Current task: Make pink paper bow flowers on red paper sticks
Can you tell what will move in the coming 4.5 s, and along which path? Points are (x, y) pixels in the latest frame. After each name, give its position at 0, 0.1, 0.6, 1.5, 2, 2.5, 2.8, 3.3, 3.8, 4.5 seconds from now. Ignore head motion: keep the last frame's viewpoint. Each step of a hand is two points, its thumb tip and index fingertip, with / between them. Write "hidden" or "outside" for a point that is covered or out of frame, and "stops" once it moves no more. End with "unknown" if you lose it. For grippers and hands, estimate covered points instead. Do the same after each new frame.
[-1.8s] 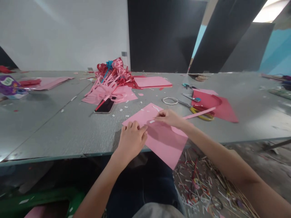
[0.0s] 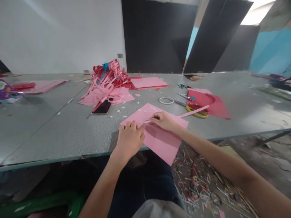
long pink and red paper strip: (188, 114) (188, 114) (188, 114) (188, 114) (188, 114) (188, 114) (188, 114) (188, 113) (184, 114) (142, 121)
small white tape piece: (147, 122) (148, 123) (147, 124) (147, 124) (149, 124) (150, 123) (150, 123) (150, 124) (147, 125) (94, 134)
left hand: (142, 133)/(145, 126) (142, 133)/(145, 127) (140, 133)/(140, 130) (142, 133)/(144, 126) (144, 132)/(145, 127) (143, 131)/(145, 125) (143, 131)/(146, 125) (143, 131)/(145, 125) (138, 130)/(140, 128) (87, 133)/(88, 132)
right hand: (149, 119)/(151, 124) (149, 120)/(151, 124) (150, 121)/(153, 125) (147, 122)/(151, 124) (148, 123)/(152, 123) (150, 119)/(153, 117) (150, 121)/(153, 116) (155, 120)/(154, 115) (166, 130)/(163, 129) (169, 102)/(167, 104)

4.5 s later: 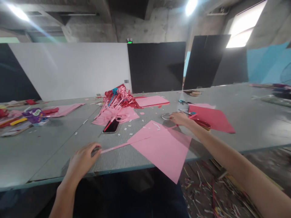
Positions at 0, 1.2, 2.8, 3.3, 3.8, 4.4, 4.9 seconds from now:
thin white tape roll: (168, 117) (151, 152) (155, 162) (169, 116) (169, 119) (170, 121) (170, 121)
small white tape piece: hidden hidden (147, 163) (140, 159) (133, 155) (152, 161) (142, 127)
left hand: (100, 150)/(100, 148) (145, 159)/(145, 150) (148, 170)/(151, 182) unknown
right hand: (172, 118)/(170, 120) (153, 159)/(145, 157) (154, 161)/(157, 166) (167, 117)/(167, 122) unknown

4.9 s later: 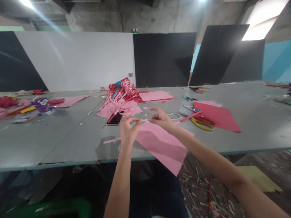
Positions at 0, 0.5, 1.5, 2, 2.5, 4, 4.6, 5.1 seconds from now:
long pink and red paper strip: (154, 130) (155, 129) (155, 130) (155, 130) (155, 129) (139, 132) stops
thin white tape roll: (173, 116) (173, 116) (173, 116) (173, 116) (173, 116) (158, 128) (159, 141) (158, 141)
small white tape piece: (145, 121) (146, 128) (147, 130) (146, 130) (146, 130) (123, 136) stops
left hand: (142, 119)/(140, 121) (143, 128)/(142, 130) (142, 131)/(141, 132) (144, 130)/(143, 128) (140, 131)/(141, 129) (153, 144)/(155, 132) (151, 150)/(150, 148) (149, 154)/(147, 153)
right hand: (149, 120)/(149, 111) (150, 127)/(151, 121) (151, 129)/(151, 124) (149, 130)/(151, 127) (151, 130)/(152, 127) (161, 141)/(157, 140) (159, 154)/(154, 153) (161, 152)/(157, 153)

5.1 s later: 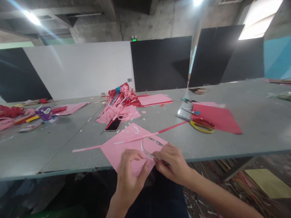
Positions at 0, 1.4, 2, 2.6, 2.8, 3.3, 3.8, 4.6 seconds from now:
thin white tape roll: (152, 147) (164, 117) (149, 120) (149, 123) stops
small white tape piece: (148, 157) (129, 137) (140, 134) (145, 133) (156, 122) (156, 130) (158, 132) (159, 132)
left hand: (144, 161)/(141, 160) (126, 149)/(126, 136) (137, 142)/(140, 134) (144, 137)/(147, 130) (138, 128)/(134, 119) (154, 140)/(155, 138) (155, 142)/(155, 140) (161, 139)/(157, 136)
right hand: (157, 159)/(153, 160) (165, 116)/(163, 117) (151, 123)/(148, 124) (148, 130)/(147, 122) (156, 121)/(159, 117) (159, 127)/(163, 123) (161, 129)/(164, 124) (163, 130)/(164, 124)

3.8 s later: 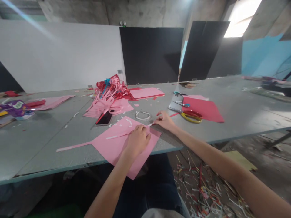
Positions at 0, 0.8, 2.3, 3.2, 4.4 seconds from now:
long pink and red paper strip: (122, 135) (122, 135) (122, 135) (116, 135) (95, 139)
small white tape piece: (151, 125) (152, 124) (152, 123) (145, 122) (145, 122)
left hand: (148, 134)/(148, 133) (154, 131)/(151, 128) (153, 131)/(149, 130) (143, 131)/(140, 121) (144, 148)/(144, 140)
right hand: (154, 122)/(157, 117) (156, 123)/(157, 117) (153, 123)/(155, 118) (160, 125)/(155, 124) (145, 119)/(141, 118)

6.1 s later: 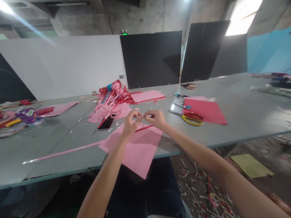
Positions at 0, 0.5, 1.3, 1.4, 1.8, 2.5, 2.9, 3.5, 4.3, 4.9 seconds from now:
small white tape piece: (142, 115) (143, 116) (142, 112) (143, 112) (150, 103) (161, 104) (156, 108) (153, 111) (154, 113) (155, 114)
right hand: (146, 116)/(145, 118) (144, 114)/(146, 119) (151, 109)/(149, 110) (148, 110)/(146, 111) (155, 103)/(154, 105) (162, 104)/(166, 104) (155, 111)/(157, 106) (154, 113)/(155, 107) (155, 114)/(159, 113) (156, 113)/(159, 112)

